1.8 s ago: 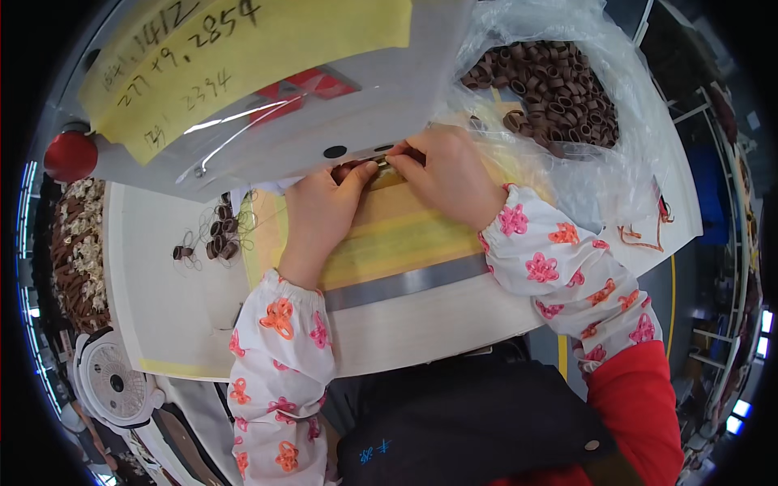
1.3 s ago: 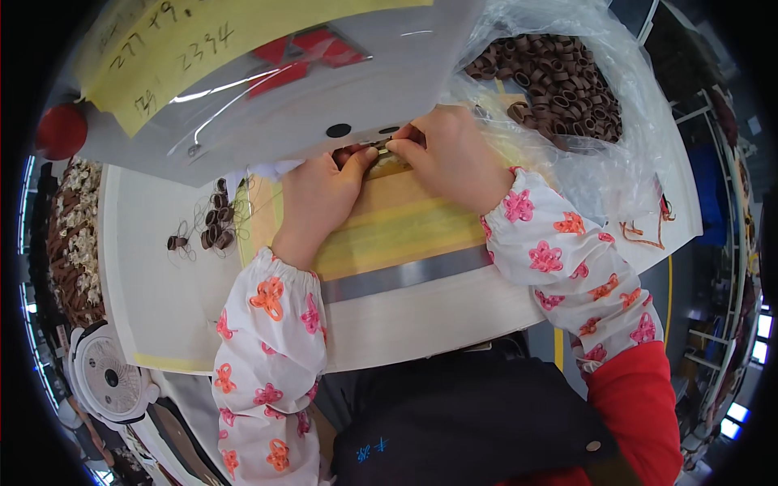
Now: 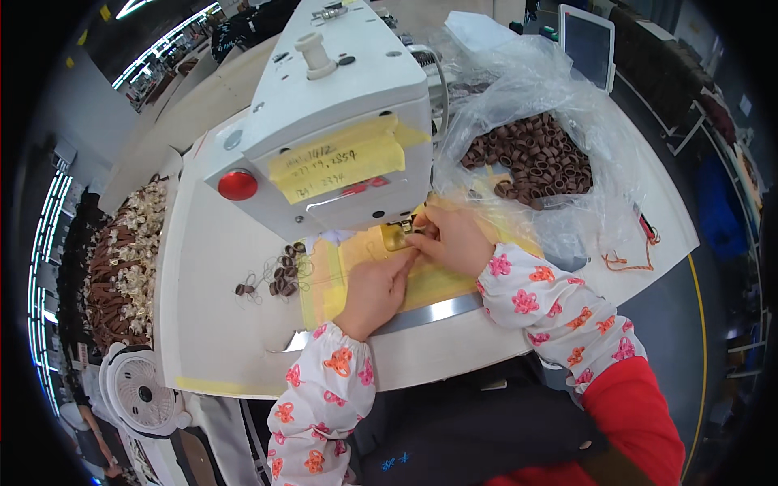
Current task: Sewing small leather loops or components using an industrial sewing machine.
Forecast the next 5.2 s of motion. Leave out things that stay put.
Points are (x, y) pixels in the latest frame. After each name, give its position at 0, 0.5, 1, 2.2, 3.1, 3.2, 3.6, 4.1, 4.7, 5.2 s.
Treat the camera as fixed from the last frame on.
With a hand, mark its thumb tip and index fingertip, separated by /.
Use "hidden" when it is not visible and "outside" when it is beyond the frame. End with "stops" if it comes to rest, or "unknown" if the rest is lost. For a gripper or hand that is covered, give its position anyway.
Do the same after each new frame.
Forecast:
brown leather loop: (396, 230) (351, 259) (304, 290) (304, 290) (304, 290) (304, 290) (304, 290) hidden hidden hidden
brown leather loop: hidden (418, 304) (403, 242) (408, 226) (405, 227) (409, 225) (381, 251) (300, 279) stops
brown leather loop: hidden hidden hidden hidden hidden hidden hidden hidden (477, 175) (415, 240)
left hand: (405, 267)/(414, 254) (418, 255)/(419, 249) (400, 252)/(398, 240) (405, 230)/(389, 240) (404, 231)/(386, 248) (404, 229)/(388, 245) (377, 258)/(364, 270) (323, 262)/(321, 251) (303, 256)/(300, 243) (384, 246)/(380, 229)
right hand: (412, 239)/(422, 233) (419, 310)/(416, 297) (411, 249)/(422, 243) (422, 224)/(425, 220) (418, 226)/(426, 222) (418, 225)/(426, 221) (446, 190)/(451, 186) (471, 167)/(467, 160) (469, 177)/(465, 169) (421, 245)/(417, 230)

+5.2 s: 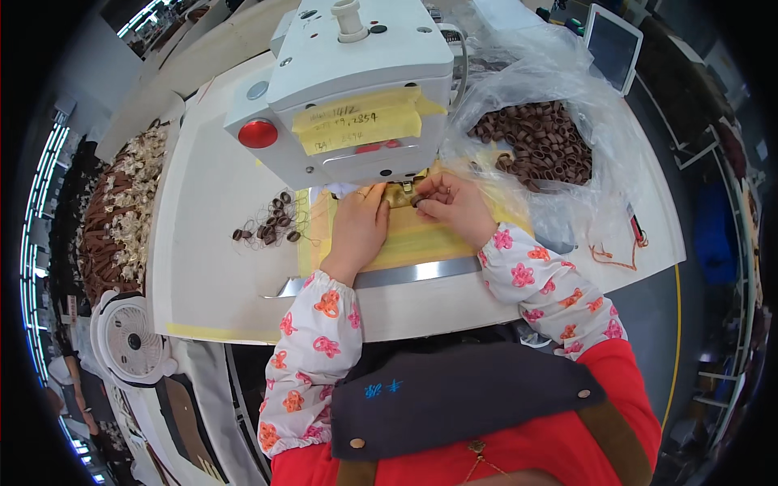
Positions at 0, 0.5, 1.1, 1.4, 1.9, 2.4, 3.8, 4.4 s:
left hand: (386, 203)/(384, 186) (391, 196)/(384, 192) (415, 200)/(407, 196) (417, 211)/(409, 205) (410, 207)/(405, 207) (403, 204)/(397, 194) (400, 196)/(396, 184) (400, 194)/(392, 188)
right hand: (422, 206)/(420, 191) (422, 220)/(421, 207) (423, 209)/(418, 188) (419, 218)/(410, 198) (415, 214)/(417, 203) (419, 202)/(421, 194) (423, 186)/(426, 184) (418, 188)/(427, 185)

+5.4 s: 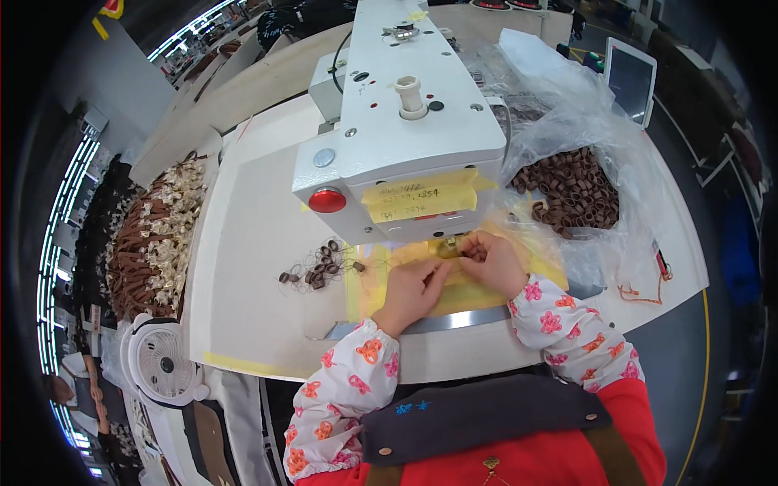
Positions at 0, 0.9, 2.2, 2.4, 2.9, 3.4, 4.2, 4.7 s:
brown leather loop: (469, 253) (448, 247) (451, 244) (451, 243) (447, 240) (390, 270) (356, 266) (356, 266)
brown leather loop: hidden hidden hidden hidden hidden (534, 202) (457, 253) (450, 255)
left hand: (445, 271)/(447, 266) (440, 255)/(432, 255) (436, 245)/(432, 240) (435, 246)/(433, 241) (442, 242)/(429, 244) (382, 271)/(374, 279) (435, 249)/(423, 249) (449, 266)/(447, 253)
right hand: (458, 263)/(462, 259) (456, 249)/(461, 243) (457, 240)/(462, 236) (456, 239)/(462, 236) (456, 240)/(463, 236) (530, 208)/(536, 201) (466, 253)/(462, 248) (462, 265)/(461, 260)

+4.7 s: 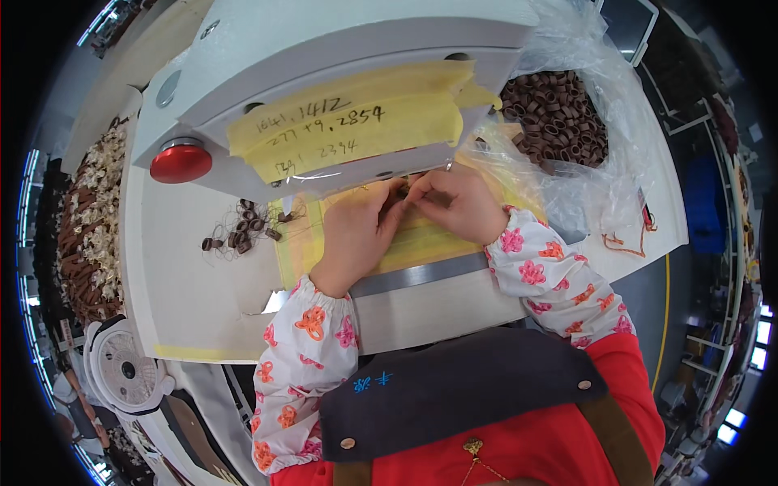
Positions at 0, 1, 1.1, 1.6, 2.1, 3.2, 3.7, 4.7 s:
brown leather loop: (404, 191) (390, 203) (398, 200) (402, 178) (404, 176) (397, 175) (400, 173) (315, 201)
left hand: (403, 204)/(400, 187) (403, 207)/(395, 201) (405, 202)/(393, 199) (395, 188)/(383, 178) (391, 179)/(380, 165) (384, 178)/(376, 174) (389, 175)/(375, 173) (395, 195)/(398, 190)
right hand: (420, 202)/(418, 197) (410, 215)/(404, 201) (412, 210)/(408, 193) (414, 183)/(415, 176) (416, 169)/(419, 168) (410, 164)/(416, 164) (410, 168)/(419, 166) (399, 250)/(403, 239)

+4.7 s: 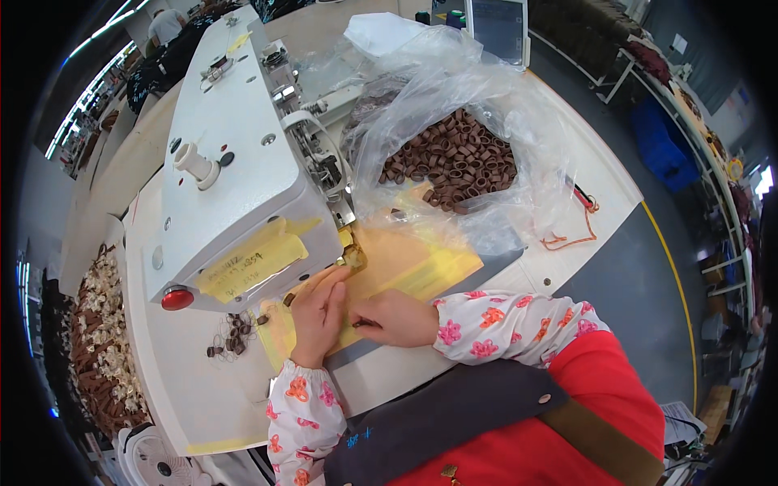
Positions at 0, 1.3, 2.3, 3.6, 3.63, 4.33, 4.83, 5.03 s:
brown leather loop: (357, 322) (340, 269) (342, 263) hidden hidden (277, 300) stops
brown leather loop: hidden hidden hidden hidden hidden (440, 178) (430, 191) (432, 189)
left hand: (341, 279)/(344, 274) (341, 266)/(331, 269) (333, 266)/(329, 259) (313, 295)/(304, 283) (324, 293)/(313, 277) (334, 275)/(326, 270) (335, 276)/(331, 273) (339, 276)/(334, 271)
right hand: (360, 321)/(361, 312) (355, 251)/(357, 248) (354, 252)/(359, 249) (449, 182)/(440, 175) (448, 182)/(439, 174) (442, 175)/(440, 168) (438, 188)/(429, 183) (433, 191)/(423, 182)

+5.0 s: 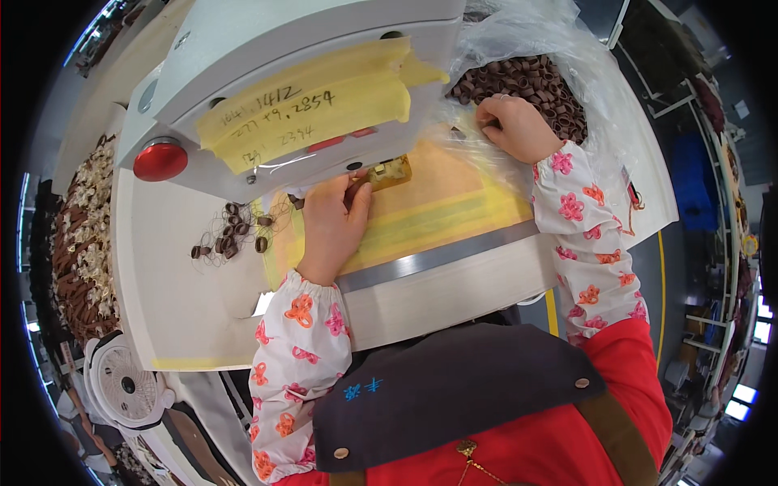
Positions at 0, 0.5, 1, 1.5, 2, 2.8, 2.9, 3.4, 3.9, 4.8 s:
brown leather loop: (490, 123) (378, 181) (376, 188) (378, 206) (386, 194) (386, 184) (382, 183) (376, 174) stops
left hand: (367, 187)/(361, 181) (378, 198)/(374, 184) (375, 197)/(372, 187) (375, 212)/(376, 204) (384, 200)/(378, 201) (380, 197)/(374, 187) (376, 197)/(371, 185) (367, 186)/(359, 177) (369, 172)/(357, 163) (366, 174)/(354, 171)
right hand: (490, 126)/(481, 113) (385, 192)/(382, 174) (386, 195)/(380, 185) (393, 208)/(387, 199) (388, 199)/(381, 184) (393, 191)/(398, 179) (391, 190)/(396, 180) (390, 177)/(394, 171) (390, 165)/(393, 163) (385, 165)/(394, 159)

